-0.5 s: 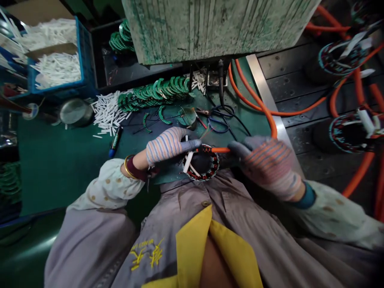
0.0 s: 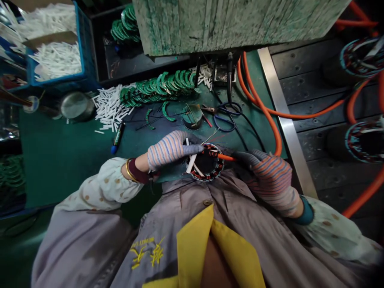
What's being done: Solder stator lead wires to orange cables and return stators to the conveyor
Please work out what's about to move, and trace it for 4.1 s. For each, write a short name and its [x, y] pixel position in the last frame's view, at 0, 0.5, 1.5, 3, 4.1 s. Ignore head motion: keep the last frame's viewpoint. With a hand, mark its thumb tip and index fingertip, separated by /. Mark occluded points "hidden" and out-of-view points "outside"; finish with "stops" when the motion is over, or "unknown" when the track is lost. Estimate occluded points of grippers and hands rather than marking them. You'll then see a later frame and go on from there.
left hand: [210, 145]/[190, 154] [188, 113]/[189, 119] [203, 126]/[195, 123] [217, 139]/[206, 138] [209, 144]/[208, 138]
right hand: [235, 162]/[226, 155] [191, 129]/[193, 134] [193, 129]/[199, 137] [203, 151]/[205, 148] [231, 118]/[230, 121]

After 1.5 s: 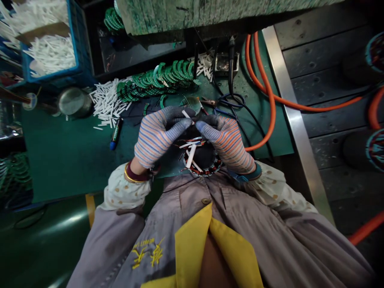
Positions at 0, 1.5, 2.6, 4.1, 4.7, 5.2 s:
black soldering iron: [232, 61] [232, 61] [232, 61] [220, 137] [220, 142] [221, 142]
curved green circuit board: [163, 102] [163, 102] [163, 102] [193, 113] stops
left hand: [200, 118]/[192, 116] [216, 132]/[205, 132] [208, 138]/[207, 132] [193, 118]/[190, 116] [195, 119]/[191, 116] [191, 121]/[187, 119]
right hand: [188, 121]/[196, 131] [201, 145]/[203, 143] [231, 110]/[231, 113] [215, 139]/[208, 129] [213, 147]/[206, 144] [210, 146]/[205, 143]

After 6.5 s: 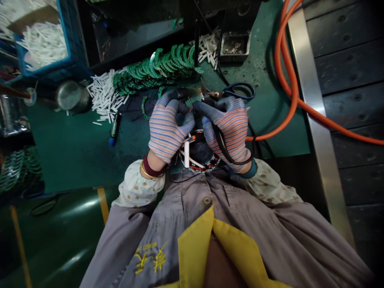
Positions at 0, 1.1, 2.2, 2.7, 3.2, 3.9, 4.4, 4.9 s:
black soldering iron: [210, 108] [204, 106] hidden [220, 141] [208, 106] [217, 106] [221, 138] [220, 138]
left hand: [193, 113]/[186, 115] [188, 113]/[188, 112] [188, 116]/[185, 114] [188, 115]/[185, 115] [189, 113]/[186, 113] [188, 111]/[184, 112] [185, 114]/[184, 110] [187, 111]/[187, 106]

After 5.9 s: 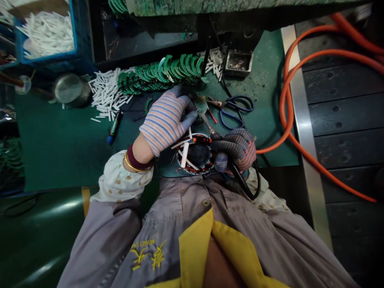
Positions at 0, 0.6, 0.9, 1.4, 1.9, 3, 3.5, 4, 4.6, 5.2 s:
black soldering iron: [220, 142] [221, 142] [217, 128] [212, 106] [229, 103] [223, 141] [229, 93] [226, 101] [220, 112] [221, 109]
blue-handled scissors: [232, 109] [232, 109] [232, 109] [232, 109] [232, 109] [232, 109] [222, 99] [220, 110] [216, 124] [216, 123]
curved green circuit board: [197, 112] [198, 113] [199, 110] [197, 105] [196, 109] [194, 108] hidden hidden [193, 104] [192, 101]

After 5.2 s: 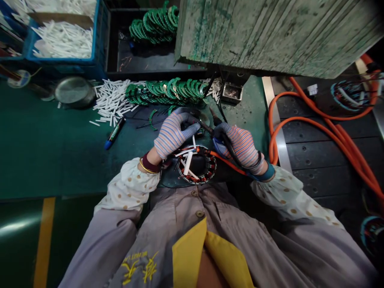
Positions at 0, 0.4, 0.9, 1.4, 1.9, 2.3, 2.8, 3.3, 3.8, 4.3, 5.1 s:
black soldering iron: [219, 126] [218, 131] [227, 128] [226, 130] [229, 151] [230, 150] [234, 148] [236, 136] [217, 123] [228, 145] [242, 139]
blue-handled scissors: [215, 138] [215, 139] [230, 122] stops
curved green circuit board: [196, 117] [196, 119] [199, 122] [198, 122] [199, 124] [198, 125] [198, 124] [197, 124] [195, 120] [196, 125] [197, 123]
left hand: [199, 126]/[195, 127] [198, 125]/[195, 126] [196, 126]/[190, 127] [196, 126]/[192, 126] [195, 126]/[192, 127] [192, 127]/[191, 125] [193, 127]/[191, 126] [193, 127]/[190, 127] [191, 123]/[188, 124] [188, 123]/[187, 122] [191, 124]/[187, 125]
right hand: [213, 139]/[212, 137] [211, 143]/[210, 139] [219, 140]/[215, 125] [217, 139]/[212, 133] [216, 165]/[211, 155] [218, 162]/[213, 154] [220, 159]/[213, 154] [216, 144]/[211, 135] [201, 130]/[198, 119] [210, 158]/[204, 151] [224, 154]/[213, 146]

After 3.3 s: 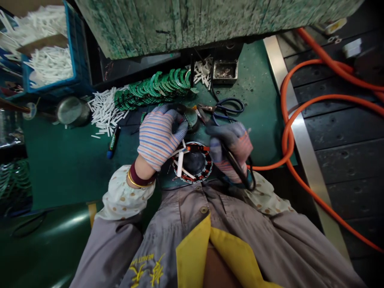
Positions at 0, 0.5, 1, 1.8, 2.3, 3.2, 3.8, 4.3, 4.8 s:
black soldering iron: [217, 132] [202, 117] [213, 143] [220, 137] [204, 122] [213, 149] [213, 149] [276, 100] [228, 76]
right hand: [208, 139]/[201, 131] [193, 125]/[187, 114] [201, 157]/[198, 147] [214, 151]/[204, 142] [195, 133]/[192, 124] [201, 155]/[198, 151] [197, 155]/[198, 153] [257, 106]/[245, 93] [224, 109]/[224, 97]

